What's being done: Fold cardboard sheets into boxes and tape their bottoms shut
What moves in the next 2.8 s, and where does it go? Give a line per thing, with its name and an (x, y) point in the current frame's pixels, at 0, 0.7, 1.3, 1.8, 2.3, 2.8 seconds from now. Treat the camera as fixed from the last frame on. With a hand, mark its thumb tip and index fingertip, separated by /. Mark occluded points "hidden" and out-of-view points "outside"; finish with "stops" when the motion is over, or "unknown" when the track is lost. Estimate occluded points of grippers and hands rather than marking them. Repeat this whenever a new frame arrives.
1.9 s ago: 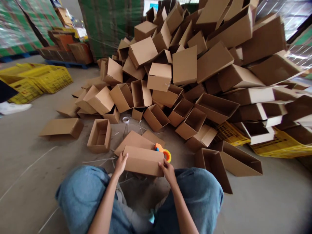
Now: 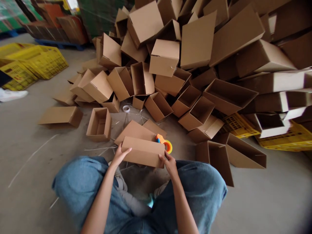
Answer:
right hand: (160, 155)/(162, 149) (161, 154)/(162, 150) (160, 153)/(162, 151) (160, 153)/(165, 149) (160, 151)/(161, 149) (160, 147)/(159, 145)

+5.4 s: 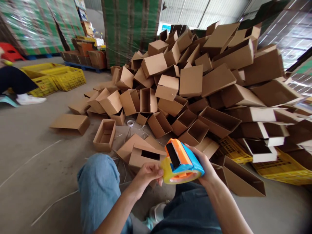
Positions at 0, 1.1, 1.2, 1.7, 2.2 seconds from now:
orange and blue tape dispenser: (181, 162) (165, 171) (165, 172) (174, 178) (182, 194)
left hand: (161, 169)/(157, 179) (153, 166)/(148, 171) (153, 167)/(147, 172) (146, 165)/(136, 172) (135, 175)/(125, 180)
right hand: (184, 145)/(180, 149) (171, 187)/(165, 158) (173, 190)/(164, 160) (184, 192)/(179, 161) (201, 225)/(187, 174)

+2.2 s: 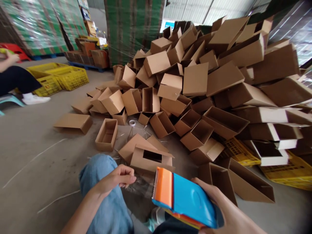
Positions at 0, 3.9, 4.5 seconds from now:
orange and blue tape dispenser: (184, 198) (170, 122) (147, 113)
left hand: (136, 178)/(125, 184) (125, 142)/(129, 143) (139, 157)/(140, 148)
right hand: outside/(190, 179) (174, 148)/(166, 104) (148, 133)/(145, 98)

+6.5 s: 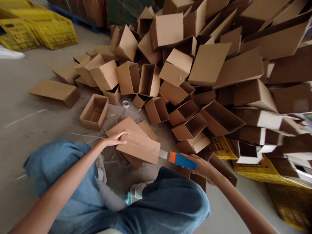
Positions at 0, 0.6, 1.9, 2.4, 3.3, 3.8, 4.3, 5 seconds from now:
brown cardboard box: (139, 147) (146, 146) (146, 136) (150, 159) (149, 166) (153, 165) (149, 174) (148, 161)
orange and blue tape dispenser: (183, 161) (172, 158) (159, 154) (158, 155) (157, 151) (160, 150) (153, 142) (151, 140)
left hand: (126, 143)/(130, 135) (126, 143)/(130, 135) (127, 138)/(124, 130) (128, 138)/(125, 130) (127, 137)/(125, 130) (127, 137)/(126, 129) (121, 143)/(121, 132) (126, 141)/(124, 134)
right hand: (192, 168)/(181, 153) (179, 164)/(171, 152) (160, 160)/(157, 150) (158, 158)/(156, 150) (157, 157)/(158, 147) (159, 156)/(162, 148) (153, 148)/(152, 141) (147, 152)/(151, 148)

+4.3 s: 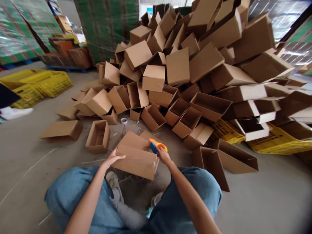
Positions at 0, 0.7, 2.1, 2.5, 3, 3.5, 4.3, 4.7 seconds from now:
left hand: (125, 156)/(124, 147) (130, 153)/(127, 148) (123, 146)/(125, 147) (122, 146)/(125, 148) (122, 146)/(125, 148) (122, 145)/(125, 147) (130, 154)/(127, 148) (131, 154)/(127, 148)
right hand: (158, 153)/(155, 147) (152, 158)/(155, 154) (159, 155)/(156, 155) (158, 155)/(157, 155) (158, 155)/(157, 154) (158, 155)/(157, 155) (149, 158)/(153, 154) (150, 158)/(155, 154)

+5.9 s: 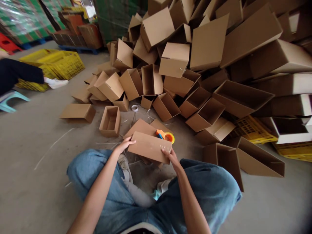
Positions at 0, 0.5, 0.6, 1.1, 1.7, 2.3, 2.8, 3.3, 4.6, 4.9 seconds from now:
left hand: (137, 142)/(138, 137) (137, 143)/(137, 140) (137, 141)/(137, 139) (136, 139)/(138, 138) (135, 137)/(137, 137) (135, 137)/(135, 136) (143, 140)/(135, 137) (143, 140)/(133, 133) (149, 145)/(136, 129) (149, 144)/(137, 130)
right hand: (163, 149)/(165, 145) (161, 150)/(165, 145) (161, 148)/(165, 144) (168, 147)/(166, 145) (173, 144)/(165, 144) (165, 145)/(164, 148) (158, 142)/(169, 142) (159, 142)/(173, 140) (154, 146)/(160, 137) (154, 146)/(159, 139)

